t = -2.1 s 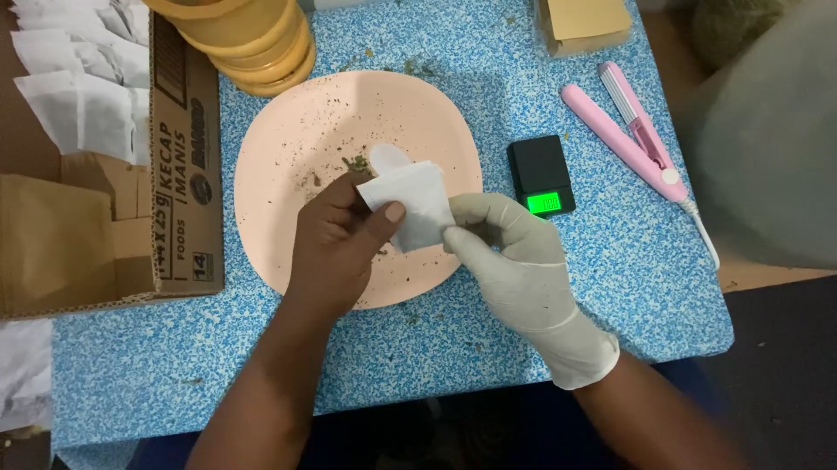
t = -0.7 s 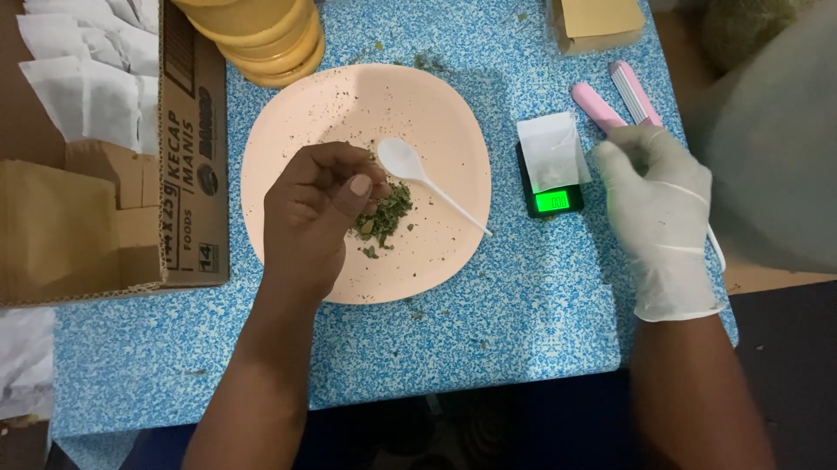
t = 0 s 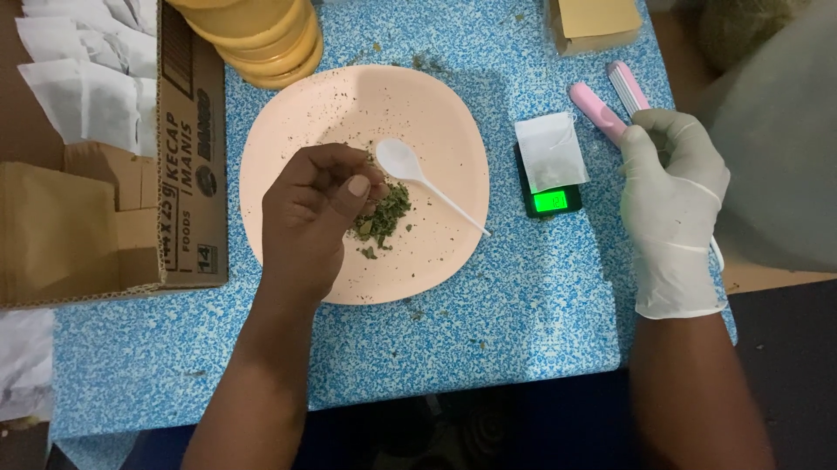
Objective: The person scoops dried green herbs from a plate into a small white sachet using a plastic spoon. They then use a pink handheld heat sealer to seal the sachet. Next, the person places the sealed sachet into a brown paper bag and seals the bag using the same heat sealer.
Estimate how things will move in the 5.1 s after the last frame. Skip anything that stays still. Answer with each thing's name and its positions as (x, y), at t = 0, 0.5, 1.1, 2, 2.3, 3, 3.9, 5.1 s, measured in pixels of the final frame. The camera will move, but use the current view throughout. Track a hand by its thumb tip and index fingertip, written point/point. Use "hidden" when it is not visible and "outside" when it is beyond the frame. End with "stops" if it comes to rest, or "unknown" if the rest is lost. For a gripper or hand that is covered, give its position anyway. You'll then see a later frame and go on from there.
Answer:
white herb sachet: (551, 151) (551, 151) (551, 151) (551, 151) (547, 151) (516, 139) (365, 171) (410, 204)
pink handheld heat sealer: (620, 117) (620, 117) (620, 117) (620, 117) (620, 117) (620, 117) (620, 117) (453, 206)
left hand: (364, 180)/(361, 163) (364, 180)/(362, 162) (364, 180)/(364, 164) (362, 179)/(361, 162) (364, 179)/(363, 165) (385, 190)/(384, 171) (348, 175)/(349, 169) (394, 197)/(403, 190)
right hand: (633, 129)/(630, 120) (635, 129)/(630, 118) (631, 129)/(628, 123) (591, 151)/(593, 134) (573, 153)/(585, 140) (562, 160)/(561, 133) (580, 143)/(597, 105) (477, 241)/(480, 163)

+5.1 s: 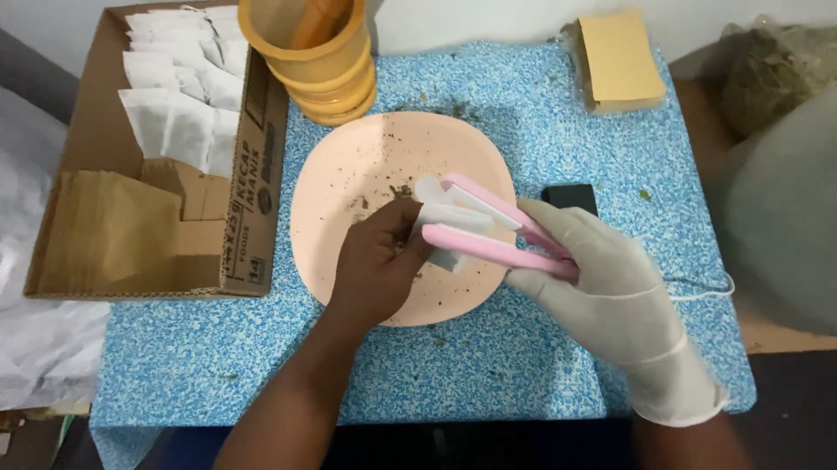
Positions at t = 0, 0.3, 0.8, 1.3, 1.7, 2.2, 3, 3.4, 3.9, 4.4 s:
white herb sachet: (449, 236) (453, 256) (454, 258) (455, 259) (458, 258) (458, 255) (459, 248) stops
right hand: (509, 274)/(516, 205) (508, 272)/(512, 220) (508, 268)/(513, 222) (510, 269)/(511, 223) (513, 265)/(515, 223) (514, 260)/(516, 221) stops

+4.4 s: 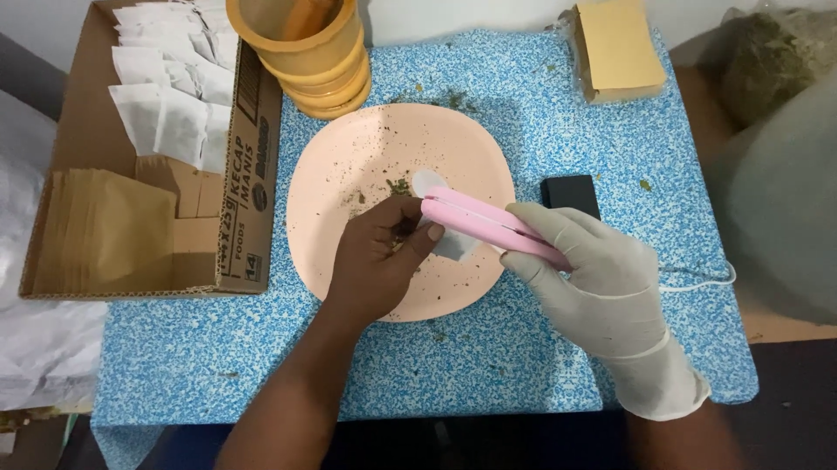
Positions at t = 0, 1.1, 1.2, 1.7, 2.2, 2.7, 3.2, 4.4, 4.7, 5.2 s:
pink handheld heat sealer: (497, 227) (493, 229) (493, 230) (493, 229) (492, 229) (492, 230) (491, 230) (491, 230) (491, 231) (529, 204)
right hand: (510, 250)/(514, 212) (509, 252)/(511, 214) (506, 252)/(512, 213) (508, 253)/(511, 213) (508, 252)/(511, 213) (508, 253)/(511, 214) (505, 253)/(511, 212) (505, 252)/(510, 212) (507, 254)/(510, 214) (541, 231)/(537, 181)

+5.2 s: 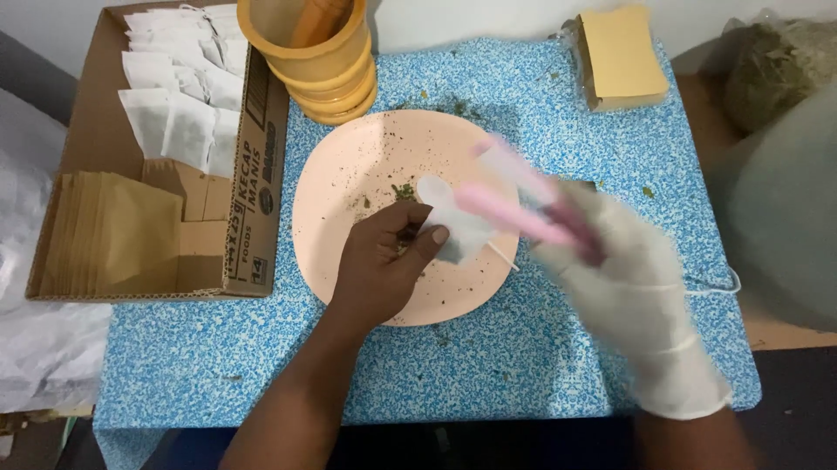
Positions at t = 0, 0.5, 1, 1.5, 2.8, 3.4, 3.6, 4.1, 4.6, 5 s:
white herb sachet: (458, 232) (417, 222) (349, 308) (344, 302) (368, 302) (358, 306) (358, 318) (377, 293) (357, 332) (357, 332)
pink handheld heat sealer: (536, 209) (656, 172) (648, 185) (658, 191) stops
brown paper bag: (623, 52) (623, 52) (623, 52) (623, 52) (623, 52) (623, 52) (623, 52) (623, 52) (634, 44) (642, 40)
left hand: (441, 232)/(439, 231) (402, 218)/(404, 206) (331, 307)/(336, 308) (326, 305)/(322, 303) (317, 311)/(322, 295) (335, 331)/(323, 310) (333, 340)/(327, 317) (416, 277)/(405, 244) (588, 114)/(599, 77) (600, 88)/(614, 74)
right hand: (545, 236)/(542, 187) (640, 184)/(666, 177) (640, 200)/(661, 188) (622, 193)/(649, 157) (503, 247)/(505, 214) (508, 249)/(509, 211) (576, 207)/(576, 174) (626, 117)/(639, 91) (615, 128)/(634, 85) (631, 119)/(652, 73)

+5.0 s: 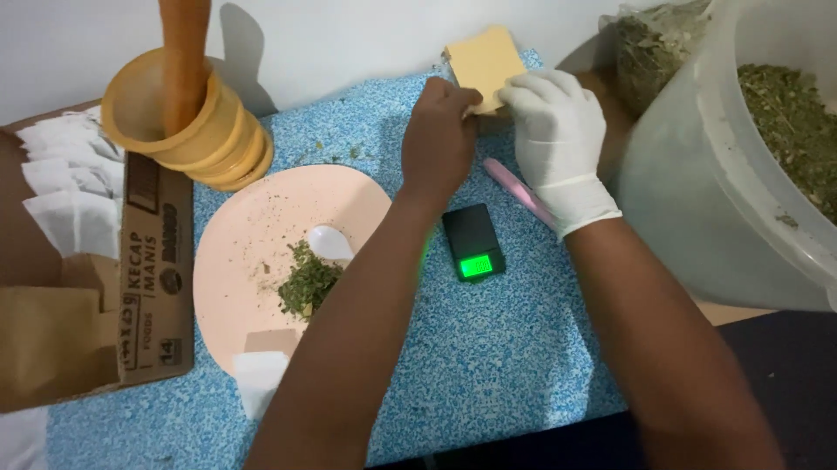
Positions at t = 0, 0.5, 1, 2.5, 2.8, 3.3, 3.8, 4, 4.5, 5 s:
brown paper bag: (487, 68) (347, 191) (233, 285) (197, 287) (191, 301) (171, 311) (169, 306) (174, 305) (232, 278) (212, 323)
left hand: (468, 114)/(477, 99) (317, 185)/(306, 176) (212, 291)/(202, 263) (236, 340)/(214, 308) (234, 337)/(211, 307) (230, 348)/(202, 318) (231, 345)/(209, 327) (223, 342)/(204, 326) (248, 355)/(229, 340) (187, 331)/(180, 336)
right hand: (502, 139)/(504, 96) (389, 193)/(376, 186) (290, 275)/(272, 248) (268, 322)/(267, 293) (266, 323)/(258, 299) (260, 332)/(245, 314) (253, 335)/(237, 324) (261, 329)/(244, 305) (299, 284)/(295, 244) (298, 275)/(278, 273)

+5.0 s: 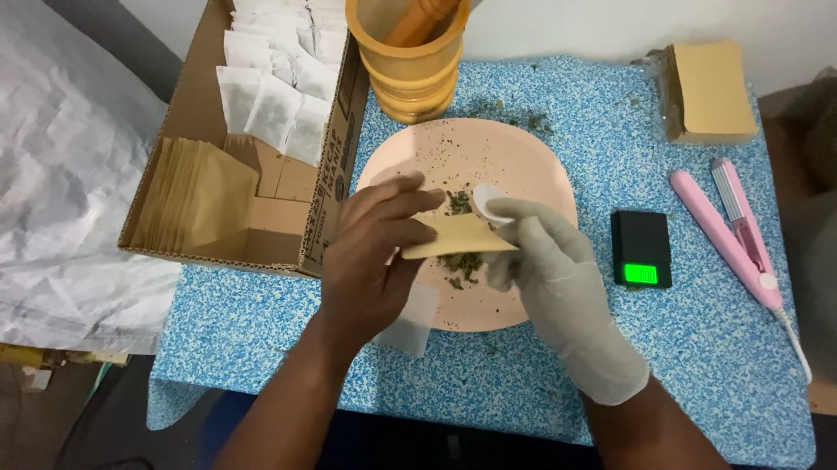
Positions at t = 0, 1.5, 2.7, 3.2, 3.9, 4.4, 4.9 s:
brown paper bag: (458, 235) (460, 228) (478, 239) (475, 238) (481, 241) (489, 238) (476, 245)
left hand: (428, 235)/(429, 237) (438, 230)/(436, 221) (467, 244)/(471, 228) (446, 236)/(458, 225) (447, 237)/(460, 226) (430, 232)/(446, 218) (412, 241)/(437, 213)
right hand: (523, 219)/(489, 210) (481, 240)/(486, 234) (494, 237)/(492, 241) (482, 254)/(489, 252) (484, 257)/(491, 253) (485, 267)/(499, 253) (473, 236)/(515, 256)

